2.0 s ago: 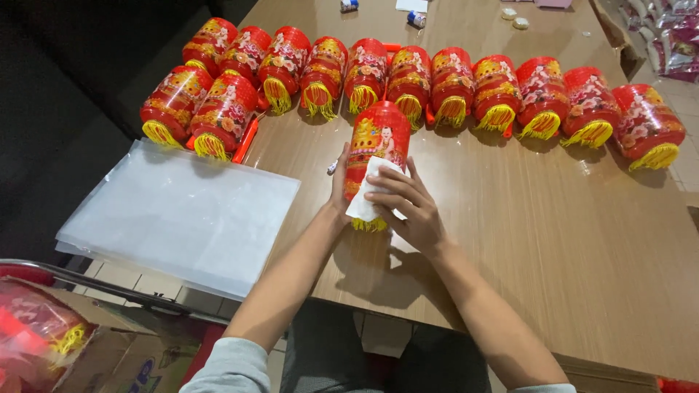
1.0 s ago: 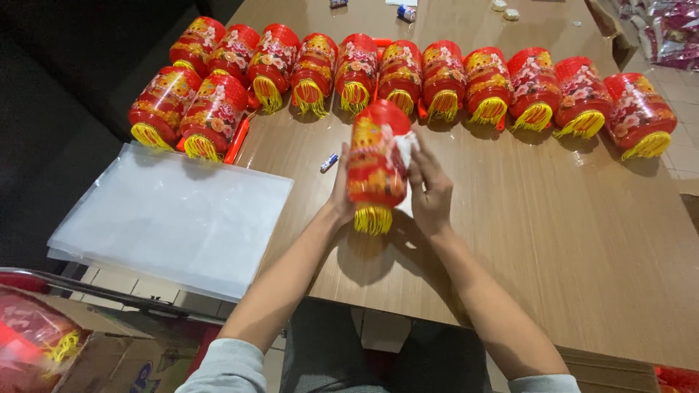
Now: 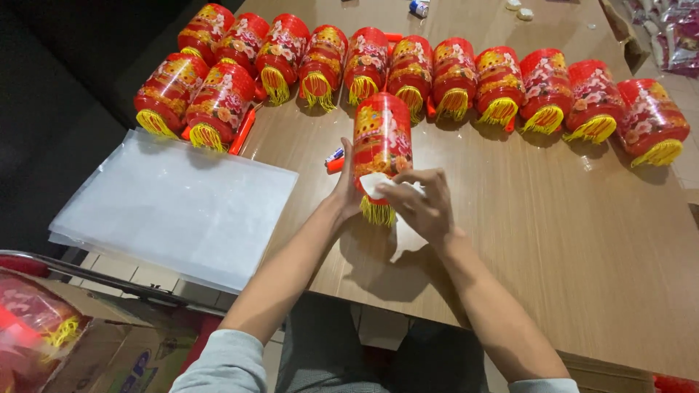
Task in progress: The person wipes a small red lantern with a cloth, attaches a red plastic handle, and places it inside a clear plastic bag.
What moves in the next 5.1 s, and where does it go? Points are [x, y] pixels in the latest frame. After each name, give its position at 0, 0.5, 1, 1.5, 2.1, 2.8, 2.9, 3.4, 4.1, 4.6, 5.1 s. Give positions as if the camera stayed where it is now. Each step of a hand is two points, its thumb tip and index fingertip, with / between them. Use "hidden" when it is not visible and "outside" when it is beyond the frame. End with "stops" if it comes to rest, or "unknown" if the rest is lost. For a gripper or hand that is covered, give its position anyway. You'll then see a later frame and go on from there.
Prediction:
red lantern with yellow tassel: [382, 151] [373, 142] [377, 148] [380, 144] [383, 148] [399, 175] [407, 170] [405, 161] [410, 189] [392, 158] [382, 138]
white wiping cloth: [382, 186] [369, 197] [411, 150] [377, 194] [392, 186] [449, 140] [465, 137] [444, 163] [462, 145] [452, 157] [461, 144]
red plastic handle stick: [336, 166] [336, 166] [336, 166] [336, 166] [336, 166] [336, 166] [361, 169] [374, 128] [414, 155] [446, 178] [465, 163]
left hand: [343, 133]/[395, 145] [337, 134]/[383, 147] [338, 134]/[388, 149] [343, 131]/[392, 144] [350, 133]/[396, 148] [372, 149]/[382, 160] [402, 171]/[396, 119] [411, 197]/[400, 144] [396, 215]/[412, 144] [378, 168]/[375, 113] [394, 161]/[358, 112]
right hand: [388, 191]/[380, 187] [373, 200]/[367, 205] [426, 164]/[415, 153] [388, 196]/[381, 199] [397, 188]/[400, 187] [445, 148]/[440, 137] [466, 142]/[473, 128] [442, 171]/[438, 138] [485, 141]/[444, 135] [492, 145]/[433, 130] [485, 142]/[439, 142]

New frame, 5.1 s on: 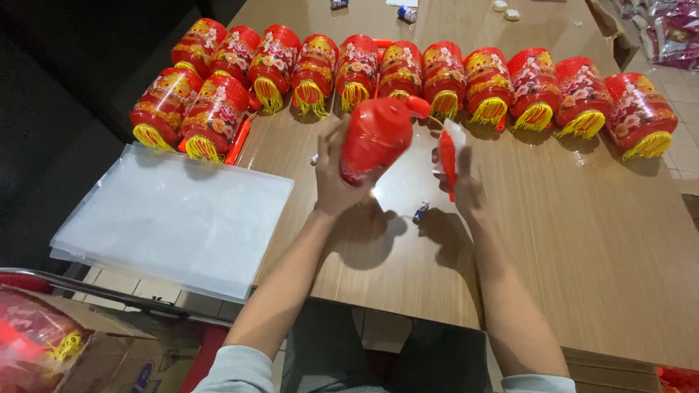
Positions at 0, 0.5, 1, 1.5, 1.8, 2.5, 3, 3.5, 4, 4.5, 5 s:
red lantern with yellow tassel: [374, 142] [379, 163] [354, 170] [354, 141] stops
white wiping cloth: [451, 144] [441, 155] [413, 167] [408, 173] [425, 180] [446, 168] [451, 171] [465, 136] [403, 170] [440, 170] [393, 171]
red plastic handle stick: [448, 162] [427, 159] [405, 176] [393, 172] [398, 175] [425, 168] [437, 170] [435, 162] [420, 166] [431, 167] [416, 168]
left hand: [386, 164]/[348, 118] [397, 184]/[392, 150] [403, 188]/[404, 164] [392, 175]/[389, 164] [398, 178]/[399, 164] [393, 176]/[387, 164] [401, 181]/[400, 164] [385, 167]/[378, 159] [385, 172]/[380, 164] [389, 173]/[384, 161] [384, 172]/[379, 169]
right hand: [473, 142]/[430, 143] [421, 157]/[441, 148] [408, 170]/[409, 168] [400, 175]/[402, 163] [413, 171]/[412, 174] [435, 158]/[440, 173] [433, 155]/[446, 181] [472, 148]/[470, 138] [395, 174]/[393, 160] [432, 161]/[433, 176] [391, 180]/[385, 164]

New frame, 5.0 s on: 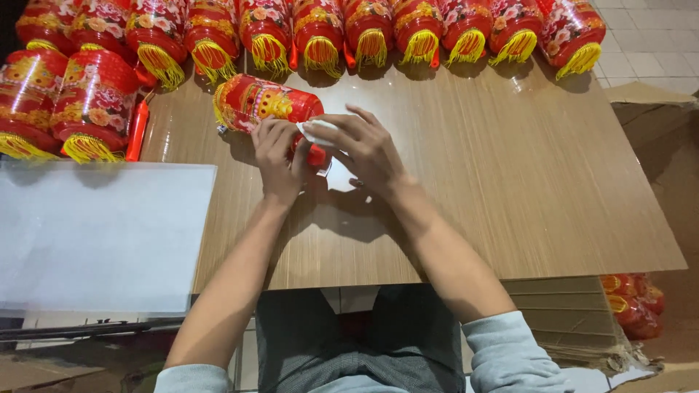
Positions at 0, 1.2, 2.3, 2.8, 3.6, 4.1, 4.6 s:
white wiping cloth: [318, 132] [325, 130] [320, 121] [382, 86] [373, 108] [330, 118] [381, 87]
red plastic handle stick: [317, 133] [327, 131] [324, 129] [347, 126] [348, 123] [329, 124] [343, 117]
left hand: [308, 135]/[305, 132] [315, 137]/[313, 125] [315, 130]/[316, 122] [317, 132]/[317, 123] [319, 129]/[319, 122] [318, 130]/[315, 121] [317, 129]/[314, 120]
right hand: [318, 143]/[305, 127] [335, 135]/[326, 114] [331, 133]/[325, 115] [388, 93]/[389, 92] [379, 101]/[384, 121] [333, 128]/[335, 115] [382, 96]/[391, 69]

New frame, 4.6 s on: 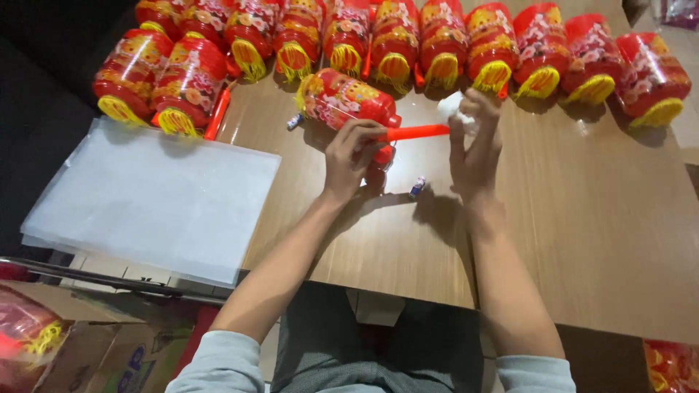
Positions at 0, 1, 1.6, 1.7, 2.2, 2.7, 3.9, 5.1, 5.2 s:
white wiping cloth: [455, 110] [412, 126] [441, 134] [444, 134] [389, 134] [402, 145] [404, 147] [411, 153] [412, 149]
red plastic handle stick: [413, 133] [396, 137] [402, 131] [405, 132] [407, 133] [393, 148] [391, 146] [399, 155] [402, 156]
left hand: [385, 140]/[385, 132] [389, 145]/[386, 135] [379, 133]/[377, 125] [380, 135]/[379, 127] [382, 139]/[381, 130] [386, 142]/[381, 136] [387, 142]/[380, 137] [392, 150]/[385, 142] [395, 152]/[388, 144]
right hand: [455, 119]/[469, 96] [405, 140]/[409, 121] [430, 132]/[440, 137] [435, 130]/[445, 144] [384, 153]/[384, 134] [394, 152]/[394, 138] [394, 148]/[398, 140] [401, 153]/[399, 144] [400, 151]/[400, 142]

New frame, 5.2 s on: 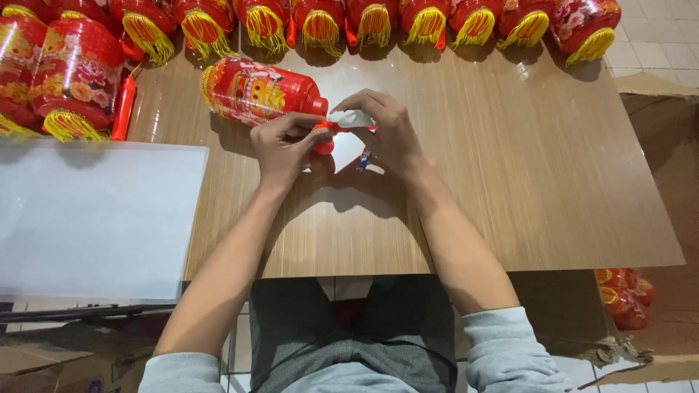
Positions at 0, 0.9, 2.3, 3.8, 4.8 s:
white wiping cloth: [351, 118] [367, 103] [366, 109] [398, 78] [404, 79]
red plastic handle stick: [341, 127] [346, 118] [342, 113] [342, 89] [348, 94]
left hand: [333, 124]/[323, 116] [327, 122]/[319, 107] [318, 113]/[316, 99] [305, 110]/[301, 103] [317, 114]/[307, 109]
right hand: [339, 122]/[336, 111] [352, 102]/[358, 92] [347, 110]/[345, 102] [385, 73]/[387, 58] [390, 74]/[399, 67]

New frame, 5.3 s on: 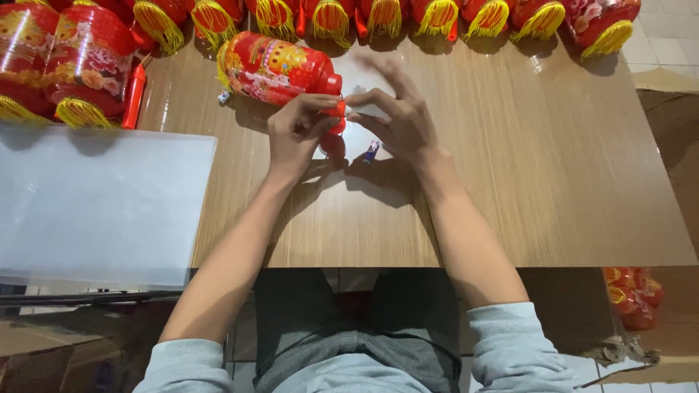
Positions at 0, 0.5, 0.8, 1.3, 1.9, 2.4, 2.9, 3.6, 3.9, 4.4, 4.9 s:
white wiping cloth: [363, 112] [357, 113] [375, 104] [348, 104] [407, 73] [378, 120] stops
red plastic handle stick: [344, 108] [344, 108] [348, 101] [332, 102] [353, 91] [354, 98] [351, 109] [357, 108] [353, 101] [354, 108] [348, 107]
left hand: [340, 115]/[335, 107] [340, 112]/[335, 102] [329, 105]/[325, 94] [323, 102]/[317, 89] [324, 104]/[315, 96] [326, 105]/[324, 90] [329, 117]/[329, 98] [332, 122]/[324, 107] [329, 118]/[322, 104] [333, 118]/[325, 105] [336, 117]/[326, 105]
right hand: [348, 113]/[350, 99] [344, 113]/[342, 100] [352, 109]/[354, 91] [344, 110]/[335, 93] [419, 60]/[404, 80] [363, 106]/[359, 88] [363, 104]/[368, 123] [374, 117]/[360, 87] [370, 97]/[365, 87] [357, 117]/[361, 102] [355, 113]/[352, 100]

